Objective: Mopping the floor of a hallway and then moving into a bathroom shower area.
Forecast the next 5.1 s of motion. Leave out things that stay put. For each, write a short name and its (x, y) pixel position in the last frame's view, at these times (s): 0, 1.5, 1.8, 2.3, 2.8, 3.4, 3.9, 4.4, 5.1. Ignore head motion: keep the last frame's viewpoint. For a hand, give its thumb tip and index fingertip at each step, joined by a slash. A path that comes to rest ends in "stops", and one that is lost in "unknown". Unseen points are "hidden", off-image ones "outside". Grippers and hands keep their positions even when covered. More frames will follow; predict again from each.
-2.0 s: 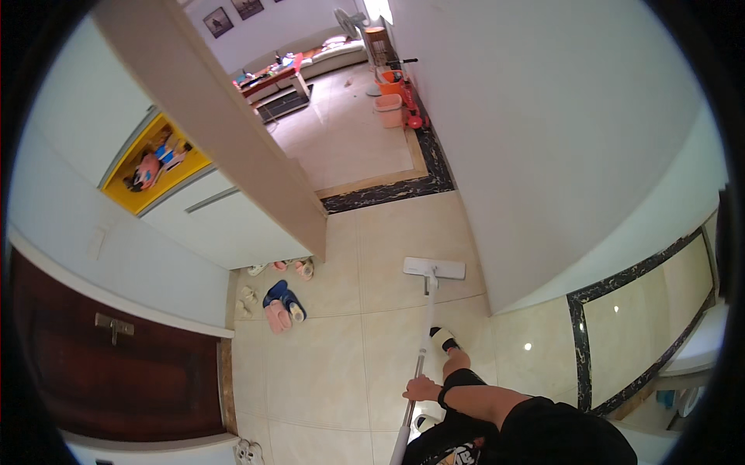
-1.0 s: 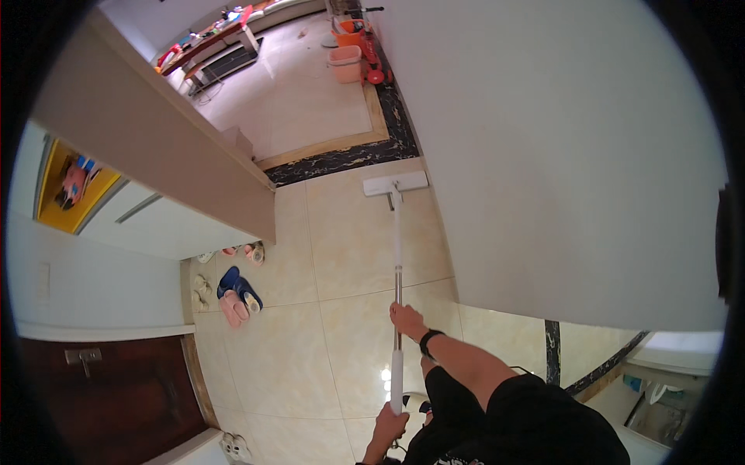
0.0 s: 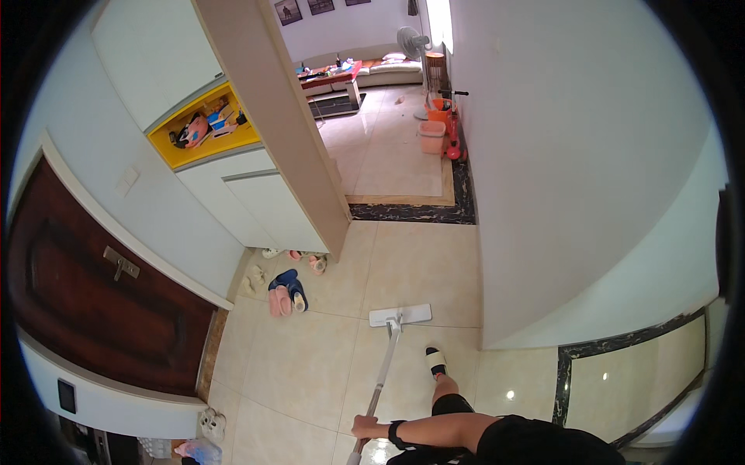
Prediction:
white flat mop with long handle: (381, 382) (434, 308) (420, 372) (376, 386) (367, 293) (354, 262) (309, 352) (304, 357) (370, 249)
left hand: outside (413, 421)/(401, 414) outside outside (360, 399)/(346, 392) (345, 347)/(333, 348) (258, 455)/(249, 450) (236, 453)/(226, 438) (299, 310)/(290, 305)
right hand: (356, 433)/(360, 433) (419, 346)/(419, 351) (396, 415)/(399, 412) (366, 429)/(367, 427) (358, 336)/(359, 338) (350, 303)/(354, 304) (290, 397)/(304, 404) (279, 395)/(292, 402) (339, 279)/(343, 291)

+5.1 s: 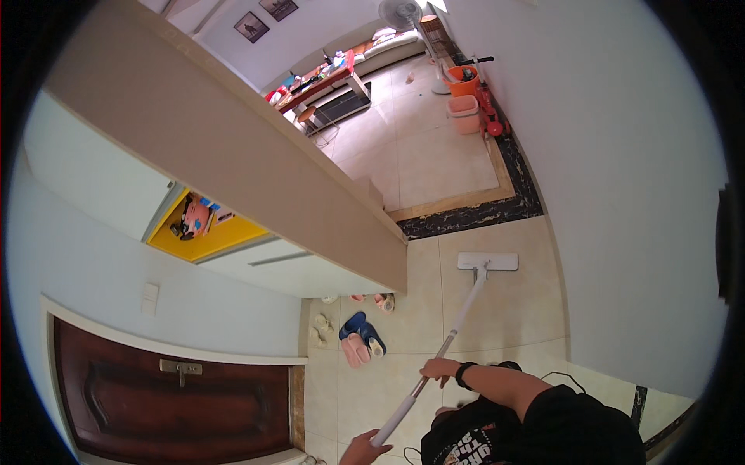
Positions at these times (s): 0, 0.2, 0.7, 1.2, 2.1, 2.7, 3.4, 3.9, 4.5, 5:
white flat mop with long handle: (453, 334) (471, 298) (478, 224) (470, 181) (422, 158) (424, 170) (450, 223) (474, 322) (530, 361) (561, 422)
left hand: (395, 447)/(382, 433) (424, 414)/(411, 400) (426, 314)/(434, 311) (409, 227)/(417, 228) (406, 165)/(408, 169) (445, 182)/(442, 183) (513, 241)/(515, 244) (605, 293)/(602, 305) (608, 221)/(609, 224) (595, 355)/(606, 355)
right hand: (424, 371)/(429, 378) (446, 337)/(449, 345) (462, 270)/(478, 254) (469, 203)/(461, 211) (420, 204)/(419, 201) (429, 210)/(434, 208) (470, 269)/(464, 260) (510, 350)/(499, 346) (570, 329)/(566, 340) (583, 382)/(584, 387)

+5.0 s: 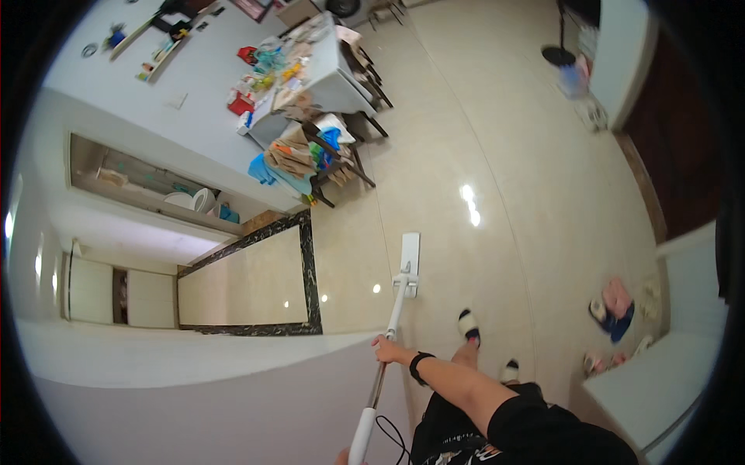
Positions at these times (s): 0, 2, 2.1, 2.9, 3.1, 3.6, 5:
white flat mop with long handle: (391, 332) (262, 234) (258, 235) (189, 245) (193, 253) (183, 266) (192, 171)
left hand: outside/(351, 459) (312, 220)/(303, 216) (305, 222)/(296, 220) (179, 267)/(185, 272) (180, 288)/(183, 287) (176, 305)/(177, 305) (186, 188)/(188, 187)
right hand: (378, 349)/(376, 341) (303, 214)/(309, 211) (294, 215)/(300, 213) (188, 279)/(192, 283) (195, 286)/(200, 289) (179, 301)/(188, 299) (200, 190)/(198, 184)

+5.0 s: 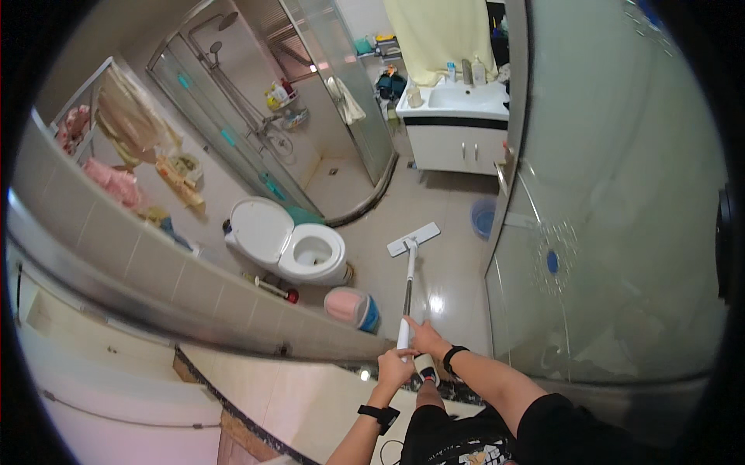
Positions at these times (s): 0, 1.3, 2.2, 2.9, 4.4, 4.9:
white flat mop with long handle: (410, 280) (383, 146) (368, 144) (312, 142) (295, 144) (311, 131)
left hand: (409, 356)/(413, 352) (358, 175)/(362, 175) (351, 166)/(354, 166) (260, 125)/(264, 122) (269, 115)/(269, 110) (305, 95)/(306, 80)
right hand: (413, 342)/(406, 316) (367, 179)/(380, 178) (373, 172)/(374, 175) (327, 185)/(326, 184) (309, 179)/(310, 176) (331, 156)/(334, 152)

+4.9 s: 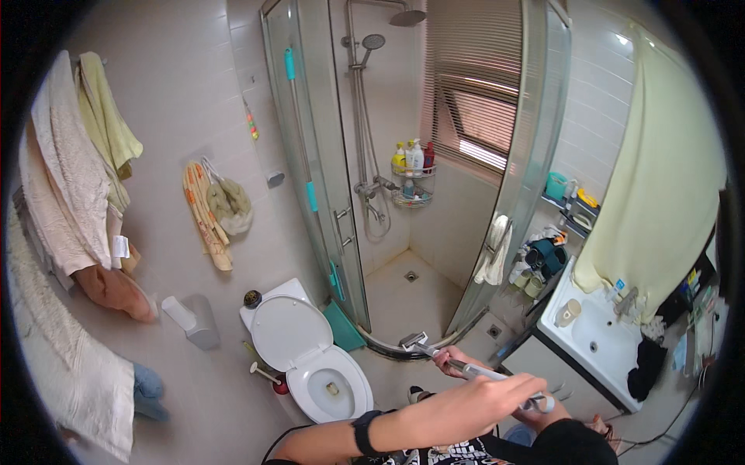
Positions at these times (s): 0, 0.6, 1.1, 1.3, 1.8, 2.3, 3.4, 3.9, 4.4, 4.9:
white flat mop with long handle: (443, 358) (457, 283) (461, 257) (468, 266) (472, 287) (485, 327) (447, 294) (443, 300) (454, 278) (491, 304)
left hand: (506, 411)/(540, 383) (521, 302)/(526, 287) (409, 219)/(409, 225) (400, 217)/(400, 220) (386, 190)/(386, 198) (392, 189)/(394, 193) (393, 188)/(392, 196) (386, 187)/(389, 198) (425, 298)/(428, 304) (442, 314)/(440, 321)
right hand: (437, 354)/(443, 354) (461, 298)/(457, 296) (497, 271)/(492, 273) (521, 278)/(513, 273) (532, 265)/(534, 274) (543, 315)/(549, 326) (492, 289)/(490, 298) (490, 306)/(483, 313) (501, 290)/(497, 296) (542, 312)/(536, 318)

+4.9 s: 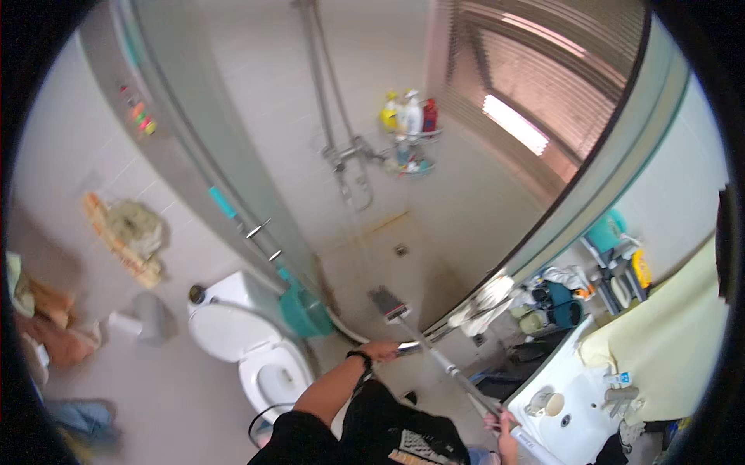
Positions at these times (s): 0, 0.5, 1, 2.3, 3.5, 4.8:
white flat mop with long handle: (453, 371) (437, 343) (432, 316) (433, 361) (446, 369) (413, 343)
left hand: (399, 349)/(396, 354) (415, 349)/(407, 351) (414, 332)/(410, 329) (386, 340)/(375, 337) (386, 356)/(379, 355) (361, 357)/(358, 358)
right hand: (506, 413)/(500, 409) (489, 381)/(480, 378) (480, 342)/(470, 344) (469, 404)/(462, 399) (489, 410)/(485, 405) (455, 385)/(452, 379)

